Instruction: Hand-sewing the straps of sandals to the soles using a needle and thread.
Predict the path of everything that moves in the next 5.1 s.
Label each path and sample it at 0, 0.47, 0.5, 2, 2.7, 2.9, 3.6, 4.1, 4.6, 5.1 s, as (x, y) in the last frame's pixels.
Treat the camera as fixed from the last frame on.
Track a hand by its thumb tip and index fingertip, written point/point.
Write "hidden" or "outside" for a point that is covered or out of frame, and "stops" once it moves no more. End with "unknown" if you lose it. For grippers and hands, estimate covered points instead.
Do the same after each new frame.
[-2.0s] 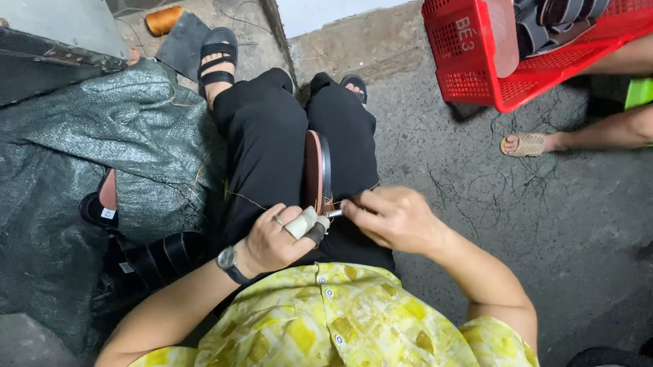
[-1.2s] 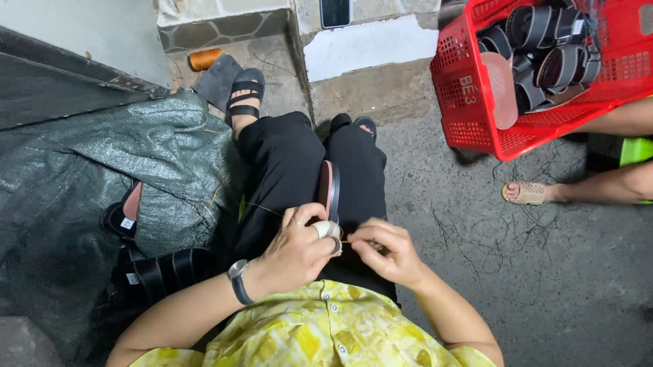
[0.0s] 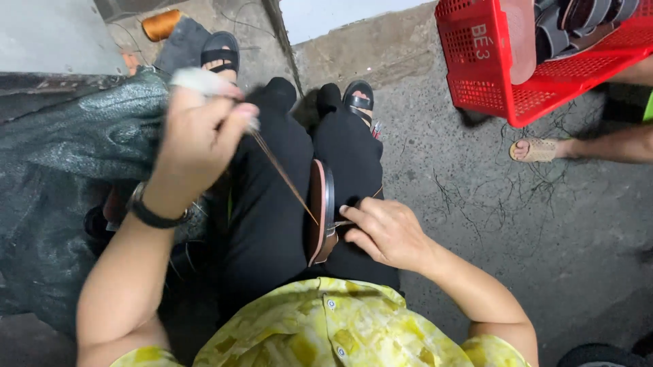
brown-strapped sandal with pink sole: (322, 212) (323, 218) (323, 216) (320, 215) (322, 211) (323, 211) (325, 205) (331, 199) (325, 209) (323, 215)
sewing awl with metal needle: (346, 223) (343, 222) (346, 219) hidden (346, 222) (342, 221) (350, 218) (361, 213) (362, 223) (364, 234)
orange-brown sewing thread: (291, 186) (313, 222) (314, 219) (334, 230) (287, 192) (310, 219) (247, 222) (352, 215) (365, 217) (344, 219)
left hand: (266, 112)/(269, 116) (332, 240)/(325, 200) (335, 238)/(327, 197) (321, 252)/(290, 238) (257, 127)/(240, 99) (323, 230)/(316, 192) (331, 252)/(322, 247) (349, 228)/(334, 218) (330, 253)/(316, 253) (320, 176)/(335, 190)
right hand: (348, 233)/(340, 215) (366, 230)/(343, 214) (362, 227)/(344, 214) (426, 207)/(424, 190) (358, 227)/(341, 206) (362, 225)/(337, 211) (351, 226)/(351, 214) (391, 218)/(362, 207) (436, 202)/(423, 188) (354, 213)/(347, 195)

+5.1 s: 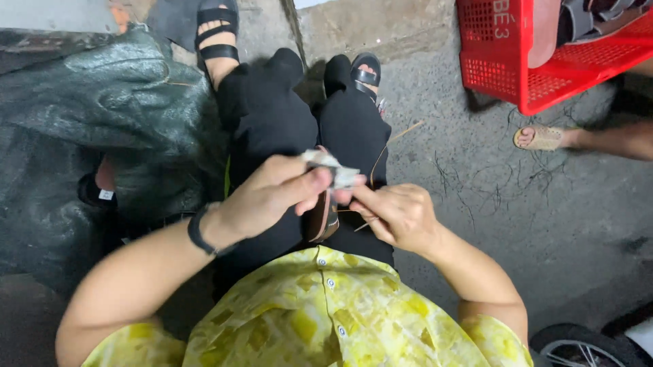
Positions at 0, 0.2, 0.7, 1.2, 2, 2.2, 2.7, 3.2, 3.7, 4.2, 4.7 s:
brown-strapped sandal with pink sole: (323, 204) (324, 191) (327, 196) stops
sewing awl with metal needle: (364, 225) (355, 209) (349, 205) (344, 201) (358, 206) (362, 207) (351, 197) (343, 180) (342, 192) (352, 200) (351, 204)
orange-brown sewing thread: (345, 211) (312, 164) (246, 167) (237, 206) (341, 205) (336, 211) (296, 141) (247, 160) (229, 194) (342, 205) (337, 206)
left hand: (323, 168)/(337, 181) (291, 63)/(296, 111) (343, 213)/(328, 177) (318, 210)/(318, 194) (329, 229)/(311, 219) (321, 226)/(295, 207) (226, 14)/(239, 46) (354, 202)/(319, 174) (320, 198)/(316, 177) (330, 216)/(319, 221) (325, 218)/(313, 219)
right hand: (355, 204)/(349, 185) (347, 198)/(337, 177) (364, 202)/(346, 190) (349, 211)/(343, 195) (525, 154)/(523, 141) (369, 220)/(361, 182) (355, 199)/(342, 179) (358, 187)/(344, 177) (352, 203)/(342, 187) (375, 207)/(358, 199) (369, 210)/(360, 204)

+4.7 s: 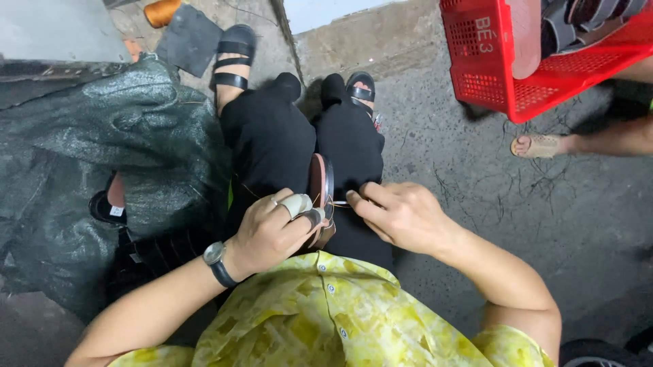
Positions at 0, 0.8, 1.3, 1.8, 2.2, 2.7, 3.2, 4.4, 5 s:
brown-strapped sandal with pink sole: (322, 200) (324, 205) (320, 207) (323, 200) (320, 203) (326, 196) (323, 195) (321, 200) (324, 222)
sewing awl with metal needle: (345, 204) (349, 207) (350, 209) (349, 211) (340, 199) (352, 191) (359, 194) (353, 205) (347, 220)
orange-brown sewing thread: (333, 206) (338, 209) (328, 213) (309, 158) (308, 197) (239, 199) (352, 193) (298, 142) (313, 207)
left hand: (321, 218)/(310, 220) (319, 226)/(309, 238) (316, 223)/(287, 211) (279, 59)/(289, 94) (322, 213)/(308, 184) (326, 233)/(327, 221) (344, 208)/(327, 205) (257, 25)/(278, 70) (329, 220)/(314, 194)
right hand: (362, 209)/(354, 204) (362, 210)/(361, 207) (348, 222)/(347, 175) (344, 199)/(336, 186) (362, 199)/(337, 190) (353, 198)/(351, 186) (409, 206)/(376, 196) (349, 195)/(332, 178) (350, 207)/(339, 207)

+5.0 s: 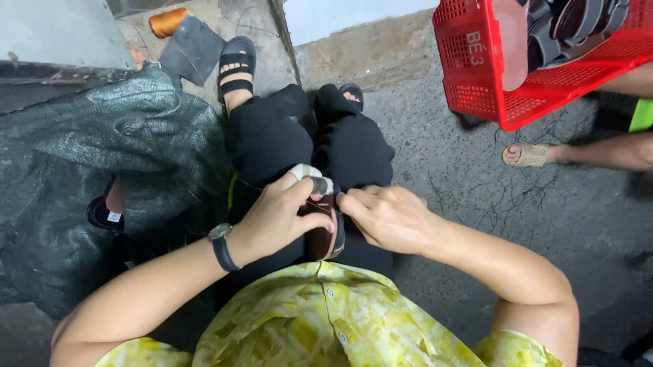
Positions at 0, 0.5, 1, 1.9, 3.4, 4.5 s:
brown-strapped sandal with pink sole: (326, 222) (312, 199) (318, 198) (320, 192) stops
sewing awl with metal needle: (350, 220) (345, 231) (335, 216) hidden (339, 202) hidden
orange-brown sewing thread: (316, 208) (232, 218) (235, 233) (337, 212) (238, 205) (337, 222)
left hand: (332, 221)/(317, 195) (335, 238)/(318, 219) (312, 222)/(309, 224) (323, 226)/(319, 225) (327, 236)/(312, 231) (321, 221)/(300, 231)
right hand: (353, 207)/(342, 208) (341, 235)/(340, 221) (341, 217)/(333, 211) (472, 197)/(462, 201) (343, 208)/(342, 201) (419, 216)/(417, 190)

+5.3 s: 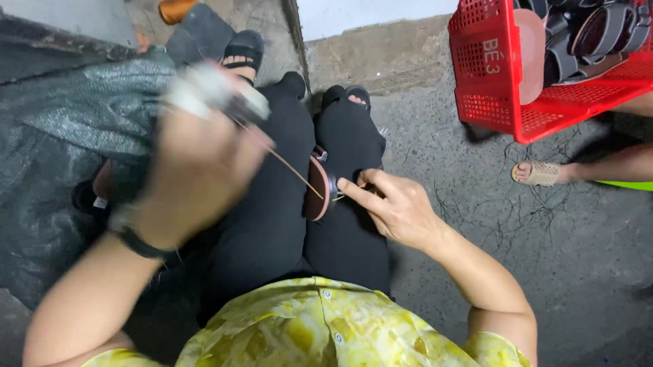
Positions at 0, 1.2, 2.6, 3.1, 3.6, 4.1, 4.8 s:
brown-strapped sandal with pink sole: (319, 185) (315, 205) (315, 212) (314, 211) (315, 207) (317, 207) (302, 235)
sewing awl with metal needle: (344, 196) (339, 238) (340, 264) (351, 266) (338, 222) (331, 237) (323, 255)
orange-brown sewing thread: (298, 174) (232, 237) (325, 244) (337, 241) (297, 206) (250, 192) (229, 267)
left hand: (262, 138)/(240, 125) (322, 239)/(307, 241) (313, 262)/(299, 275) (313, 224)/(306, 237) (281, 186)/(255, 148) (322, 238)/(305, 215) (304, 305)/(301, 296)
right hand: (370, 195)/(343, 184) (370, 248)/(346, 232) (373, 255)/(356, 248) (352, 243)/(337, 226) (360, 221)/(336, 209) (343, 239)/(326, 219) (328, 263)/(327, 255)

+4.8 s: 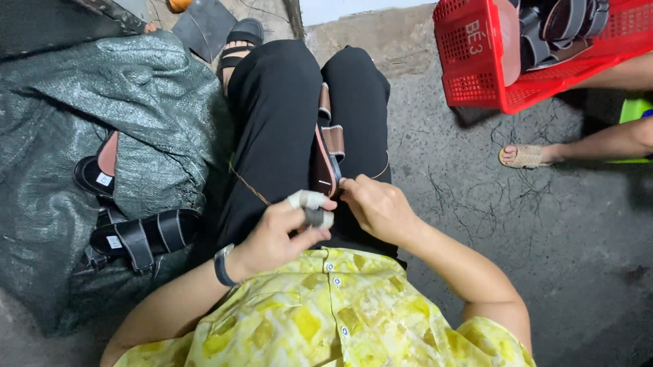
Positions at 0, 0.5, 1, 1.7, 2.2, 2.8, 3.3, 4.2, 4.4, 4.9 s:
brown-strapped sandal with pink sole: (328, 145) (333, 140) (335, 139) (326, 144) (338, 137) (335, 138) (337, 127) (335, 121) (342, 118) (346, 117)
sewing awl with metal needle: (341, 188) hidden hidden (352, 188) (360, 203) (356, 199) (346, 184) (344, 203) (346, 203) (336, 191)
orange-brown sewing thread: (255, 191) (355, 192) (248, 179) (240, 202) (347, 189) (338, 194) (307, 147) (257, 156) (259, 164) (297, 192)
left hand: (328, 226)/(324, 219) (335, 200)/(328, 195) (332, 195)/(322, 168) (330, 200)/(331, 197) (345, 201)/(331, 210) (324, 196)/(302, 185) (282, 63)/(300, 91) (314, 203)/(292, 171) (312, 205)/(287, 196) (325, 198)/(304, 169)
right hand: (346, 196)/(345, 186) (396, 200)/(373, 179) (366, 194)/(342, 179) (352, 194)/(349, 182) (385, 200)/(363, 191) (357, 215)/(354, 174) (340, 174)/(329, 158) (325, 205)/(328, 162) (334, 208)/(337, 165) (352, 195)/(334, 179)

